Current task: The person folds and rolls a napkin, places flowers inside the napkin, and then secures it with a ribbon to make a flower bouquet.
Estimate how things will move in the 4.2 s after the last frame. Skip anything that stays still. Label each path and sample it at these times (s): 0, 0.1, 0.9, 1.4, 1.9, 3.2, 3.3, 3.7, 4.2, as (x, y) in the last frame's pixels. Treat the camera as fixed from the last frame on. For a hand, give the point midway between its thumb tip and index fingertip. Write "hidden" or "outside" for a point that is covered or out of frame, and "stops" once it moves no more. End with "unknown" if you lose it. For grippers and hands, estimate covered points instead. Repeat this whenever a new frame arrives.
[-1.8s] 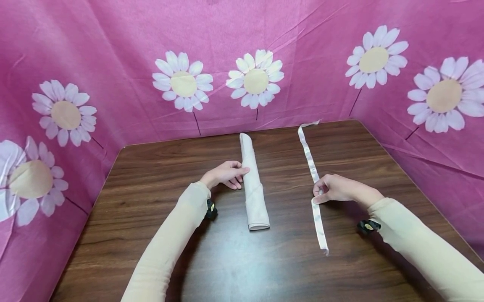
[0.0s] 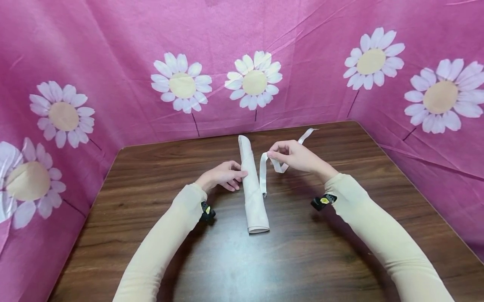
white satin ribbon: (278, 168) (278, 169) (277, 174) (278, 181) (279, 182) (262, 171) (261, 171) (259, 169) (257, 153)
left hand: (249, 172) (248, 167) (265, 174) (263, 180) (258, 184) (244, 180) (248, 179) (259, 175) (251, 154)
right hand: (274, 158) (274, 156) (272, 160) (272, 168) (270, 179) (271, 176) (269, 175) (266, 172) (260, 155)

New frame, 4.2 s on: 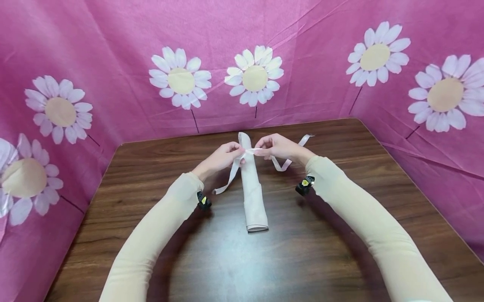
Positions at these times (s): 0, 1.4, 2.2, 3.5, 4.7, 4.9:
white satin ribbon: (257, 151) (252, 134) (252, 131) (251, 138) (256, 150) (257, 153)
left hand: (250, 152) (235, 130) (234, 135) (225, 143) (221, 154) (222, 157)
right hand: (259, 153) (260, 136) (264, 131) (259, 138) (274, 152) (276, 156)

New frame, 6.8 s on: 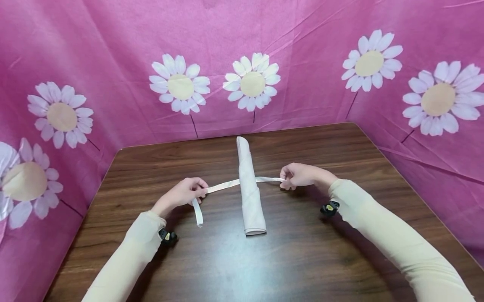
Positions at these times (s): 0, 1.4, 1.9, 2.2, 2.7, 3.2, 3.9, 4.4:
left hand: (210, 193) (182, 192) (182, 192) (181, 194) (179, 196) (178, 185) (176, 176) (187, 174)
right hand: (289, 186) (329, 185) (332, 181) (330, 182) (330, 184) (330, 174) (321, 161) (315, 156)

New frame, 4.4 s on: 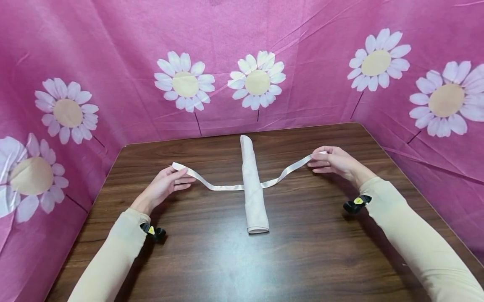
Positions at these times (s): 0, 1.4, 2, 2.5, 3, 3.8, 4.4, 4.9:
left hand: (191, 171) (208, 172) (214, 173) (225, 172) (233, 171) (240, 168) (245, 168) (248, 168)
right hand: (319, 156) (294, 156) (284, 159) (272, 164) (268, 162) (260, 162) (258, 159) (254, 160)

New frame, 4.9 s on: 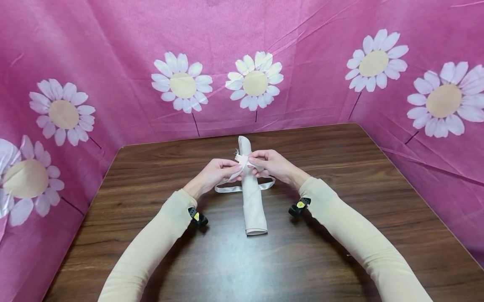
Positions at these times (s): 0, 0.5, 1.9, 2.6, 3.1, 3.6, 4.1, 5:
left hand: (246, 169) (245, 166) (240, 160) (239, 162) (242, 168) (245, 171) (245, 173) (236, 163)

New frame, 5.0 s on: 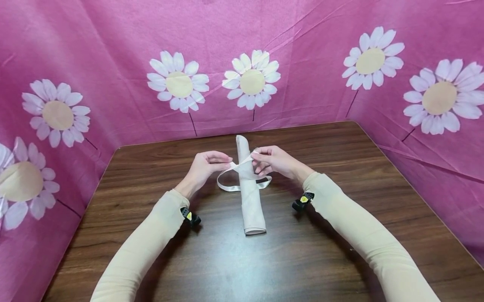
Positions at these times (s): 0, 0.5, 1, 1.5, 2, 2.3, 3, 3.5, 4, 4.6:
white satin ribbon: (259, 185) (258, 186) (258, 186) (258, 186) (258, 186) (257, 184) (250, 178) (248, 181) stops
left hand: (234, 163) (230, 157) (229, 157) (228, 163) (232, 167) (236, 178) (238, 201) (236, 212) (236, 217) (237, 217)
right hand: (256, 158) (262, 159) (266, 158) (270, 160) (270, 159) stops

